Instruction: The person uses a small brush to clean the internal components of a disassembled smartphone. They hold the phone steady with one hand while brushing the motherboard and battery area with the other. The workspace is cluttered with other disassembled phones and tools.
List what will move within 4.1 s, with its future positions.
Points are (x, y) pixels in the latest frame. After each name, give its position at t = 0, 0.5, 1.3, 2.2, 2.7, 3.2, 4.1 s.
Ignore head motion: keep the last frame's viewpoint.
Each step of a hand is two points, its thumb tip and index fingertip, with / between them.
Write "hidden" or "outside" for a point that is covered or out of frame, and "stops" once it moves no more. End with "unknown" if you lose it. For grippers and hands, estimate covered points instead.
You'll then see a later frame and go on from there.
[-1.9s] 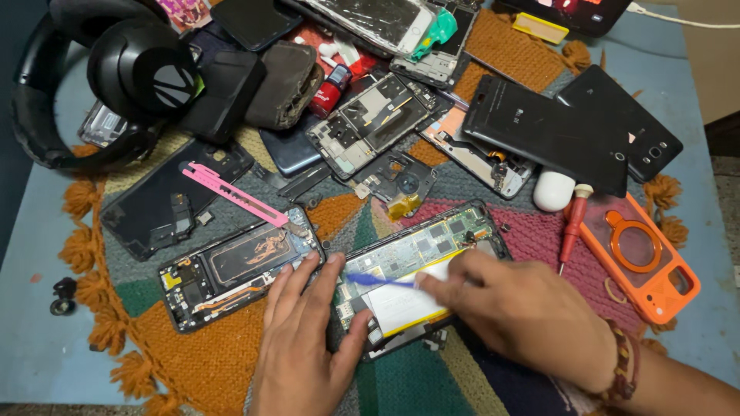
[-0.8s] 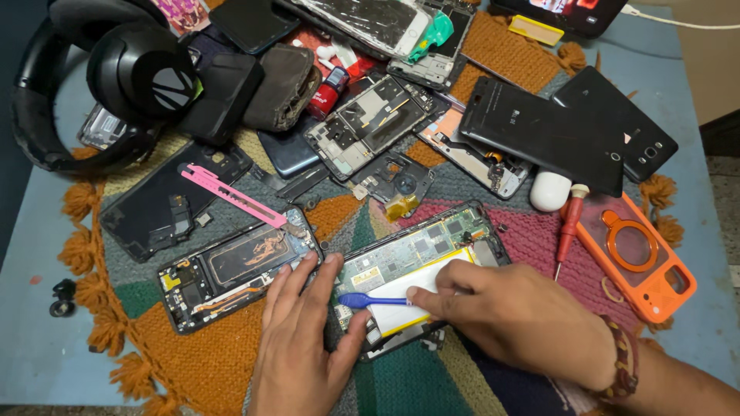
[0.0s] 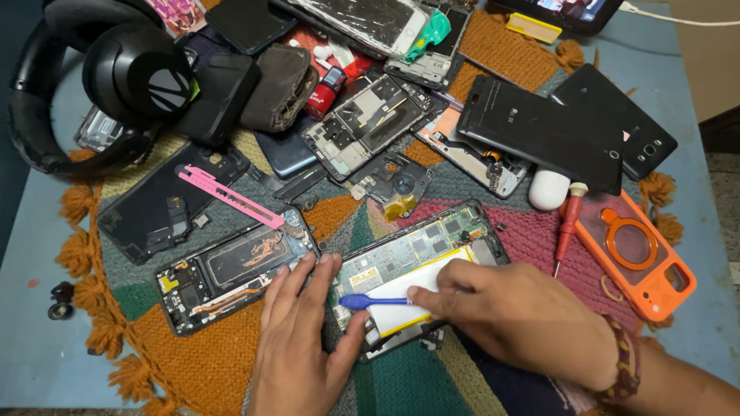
blue and pink toothbrush: (402, 302) (402, 301) (406, 295) (404, 303) (402, 306) (403, 305) (411, 274)
right hand: (455, 310)/(409, 286) (452, 318)/(410, 291) (456, 319)/(411, 293) (452, 315)/(414, 294) (452, 319)/(410, 296) (454, 317)/(411, 295) (455, 302)/(422, 273)

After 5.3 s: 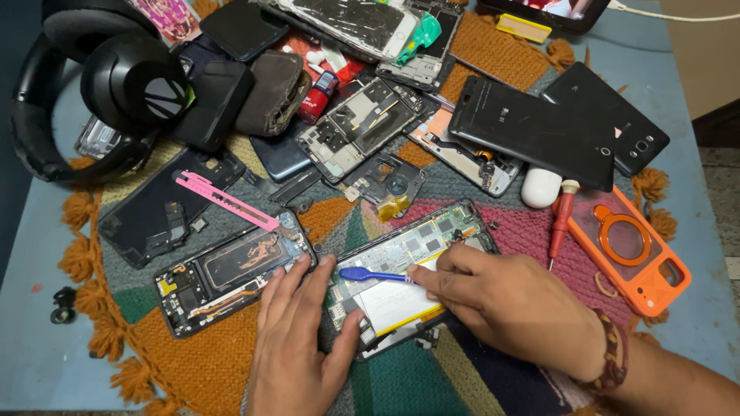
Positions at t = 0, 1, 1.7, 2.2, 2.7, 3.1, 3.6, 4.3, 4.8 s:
blue and pink toothbrush: (402, 277) (410, 285) (416, 291) (421, 274) (431, 273) (425, 298) (447, 319) (436, 294) (428, 308)
white battery with yellow edges: (408, 295) (411, 293) (414, 277) (412, 274) (412, 272) (418, 269) (420, 284) (420, 289) (417, 283)
right hand: (443, 301)/(411, 276) (445, 318)/(424, 277) (456, 288)/(453, 261) (457, 274)/(454, 253) (468, 269)/(468, 255) (443, 303)/(441, 282) (454, 355)/(448, 321) (474, 297)/(442, 270) (458, 309)/(439, 272)

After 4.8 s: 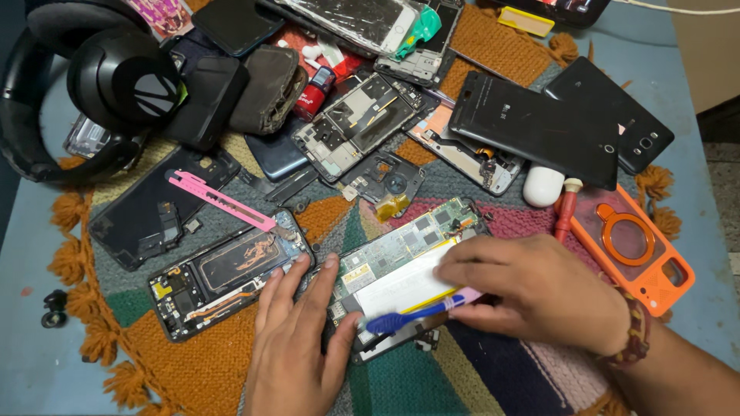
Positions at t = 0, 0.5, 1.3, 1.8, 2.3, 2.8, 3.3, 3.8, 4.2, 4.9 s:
blue and pink toothbrush: (428, 311) (417, 258) (411, 282) (410, 293) (424, 268) (418, 286) (437, 267) (442, 264) (443, 268) (443, 275)
right hand: (458, 312)/(438, 275) (478, 293)/(429, 256) (475, 306)/(415, 274) (474, 313)/(418, 284) (483, 303)/(428, 271) (482, 310)/(431, 281) (502, 299)/(444, 266) (502, 301)/(446, 267) (498, 304)/(445, 269) (504, 315)/(440, 272)

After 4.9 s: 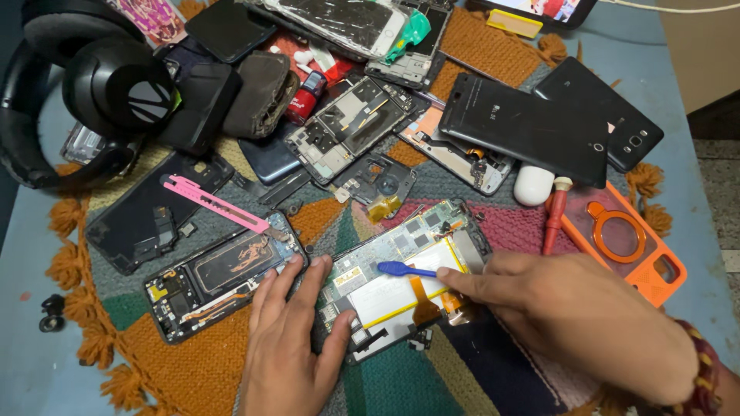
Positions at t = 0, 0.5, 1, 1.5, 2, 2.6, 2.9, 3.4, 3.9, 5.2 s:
blue and pink toothbrush: (434, 274) (412, 272) (420, 274) (432, 280) (414, 268) (427, 264) (434, 270) (420, 264) (434, 263) (414, 263)
right hand: (495, 313)/(431, 271) (485, 306)/(432, 275) (491, 308)/(438, 278) (487, 313)/(428, 276) (487, 304)/(431, 269) (487, 301)/(425, 261) (496, 311)/(438, 270) (490, 303)/(437, 265) (490, 301)/(437, 263) (478, 302)/(426, 265)

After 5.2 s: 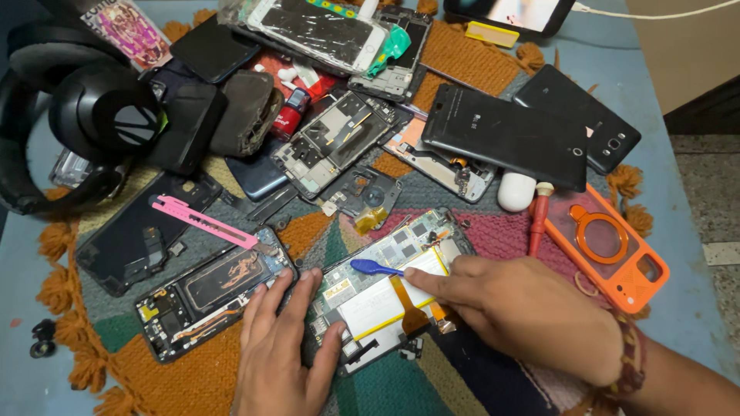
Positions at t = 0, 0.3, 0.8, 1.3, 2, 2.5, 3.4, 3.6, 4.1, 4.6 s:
blue and pink toothbrush: (404, 273) (409, 281) (410, 284) (424, 281) (432, 272) (416, 264) (428, 267) (443, 262) (420, 266) (426, 267)
right hand: (467, 309)/(415, 274) (473, 312)/(425, 283) (471, 314)/(423, 286) (476, 310)/(432, 283) (490, 306)/(434, 274) (486, 297)/(430, 263) (492, 301)/(443, 269) (492, 294)/(444, 263) (482, 298)/(433, 267) (486, 300)/(435, 265)

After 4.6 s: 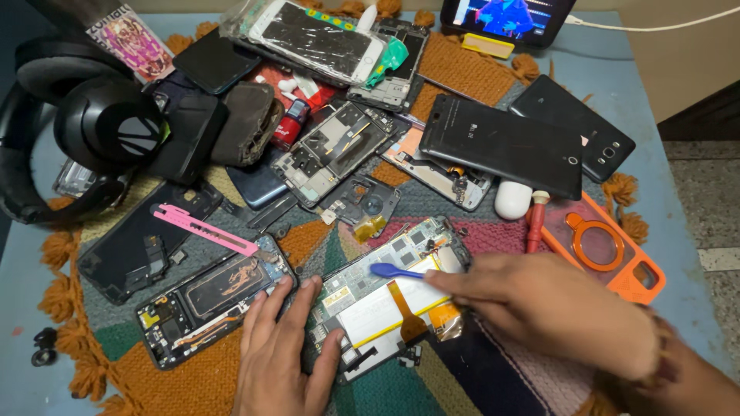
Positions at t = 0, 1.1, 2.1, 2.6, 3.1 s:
blue and pink toothbrush: (423, 276) (443, 277) (438, 267) (440, 259) (432, 258)
left hand: (338, 338)/(308, 283) (337, 337)/(310, 284) (337, 338)/(310, 286) (334, 338)/(314, 287) (312, 337)/(309, 303)
right hand: (483, 308)/(432, 274) (501, 302)/(452, 277) (486, 297)/(443, 269) (485, 286)/(444, 260) (473, 289)/(436, 257)

